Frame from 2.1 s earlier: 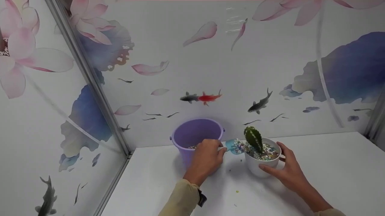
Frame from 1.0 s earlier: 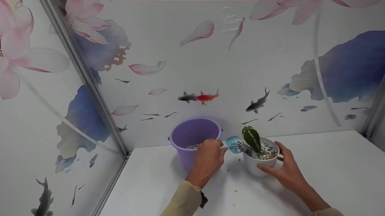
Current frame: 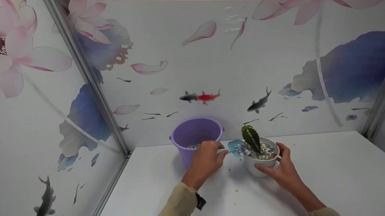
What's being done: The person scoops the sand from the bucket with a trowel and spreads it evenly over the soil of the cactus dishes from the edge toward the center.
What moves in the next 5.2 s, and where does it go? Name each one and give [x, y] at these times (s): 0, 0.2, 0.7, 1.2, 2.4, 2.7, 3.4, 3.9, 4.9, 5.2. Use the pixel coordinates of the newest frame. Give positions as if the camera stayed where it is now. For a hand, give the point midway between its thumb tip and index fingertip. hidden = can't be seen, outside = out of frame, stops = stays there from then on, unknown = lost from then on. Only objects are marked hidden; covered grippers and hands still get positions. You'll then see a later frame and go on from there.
light blue trowel: [234, 148] [236, 149] [240, 150] [242, 153] [243, 155] [245, 156] [249, 156] [253, 155] [260, 154] [261, 152]
left hand: [229, 151] [231, 151] [234, 151] [236, 149] [236, 154] [239, 155] [242, 157] [244, 156] [248, 157] [248, 156]

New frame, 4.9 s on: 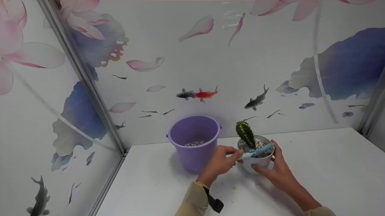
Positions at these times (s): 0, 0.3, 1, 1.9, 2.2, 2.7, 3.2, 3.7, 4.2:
light blue trowel: [258, 152] [259, 150] [259, 147] [249, 144] [241, 142] [229, 137] [205, 123] [197, 126] [197, 127]
left hand: [246, 154] [246, 154] [245, 151] [234, 149] [226, 148] [214, 146] [196, 134] [189, 135] [189, 135]
right hand: [265, 152] [265, 151] [265, 152] [264, 152] [266, 150] [262, 148] [238, 154] [219, 147] [218, 133]

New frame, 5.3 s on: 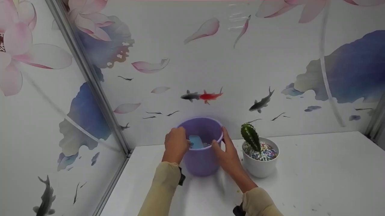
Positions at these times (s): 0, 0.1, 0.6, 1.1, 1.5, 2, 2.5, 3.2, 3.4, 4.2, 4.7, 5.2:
light blue trowel: [195, 142] [194, 142] hidden hidden hidden hidden [201, 146] [203, 143] [203, 142] [203, 140] [203, 137] [201, 135]

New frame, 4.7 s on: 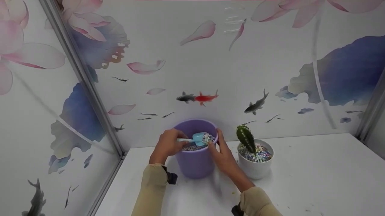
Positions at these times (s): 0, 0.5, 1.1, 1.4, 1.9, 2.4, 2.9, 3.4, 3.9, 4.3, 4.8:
light blue trowel: [199, 139] [197, 137] [197, 136] [196, 136] [197, 136] [199, 137] [203, 138] [211, 141] [220, 145] [227, 151] [236, 156]
left hand: [192, 142] [189, 141] [189, 142] [189, 141] [190, 142] [192, 143] [195, 144] [203, 146] [212, 149] [217, 153] [227, 157]
right hand: [216, 135] [216, 135] [216, 135] [216, 136] [217, 146] [228, 154] [250, 153] [267, 146] [267, 149] [265, 151] [265, 153]

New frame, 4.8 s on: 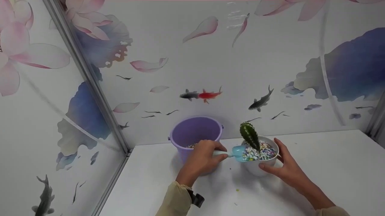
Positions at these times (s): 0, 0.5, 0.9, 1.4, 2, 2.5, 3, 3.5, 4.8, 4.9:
light blue trowel: [239, 154] [244, 155] [244, 156] [244, 156] [242, 154] [240, 154] [241, 155] [247, 156] [257, 152] [258, 151]
left hand: [230, 154] [236, 156] [238, 156] [238, 155] [236, 155] [234, 154] [235, 154] [240, 155] [247, 154] [248, 153]
right hand: [269, 150] [269, 152] [267, 153] [267, 155] [268, 154] [265, 155] [267, 155] [263, 156] stops

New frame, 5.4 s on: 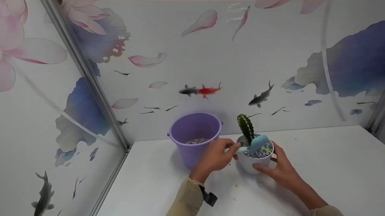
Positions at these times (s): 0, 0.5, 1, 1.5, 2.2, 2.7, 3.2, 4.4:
light blue trowel: [255, 145] [254, 149] [251, 152] [250, 148] [258, 144] [256, 144] [242, 131] [204, 124]
left hand: [243, 148] [241, 150] [239, 153] [241, 149] [244, 143] [242, 143] [228, 137] [194, 133]
right hand: [263, 152] [263, 152] [263, 151] [263, 152] [263, 151] [263, 151] [264, 151] [244, 151]

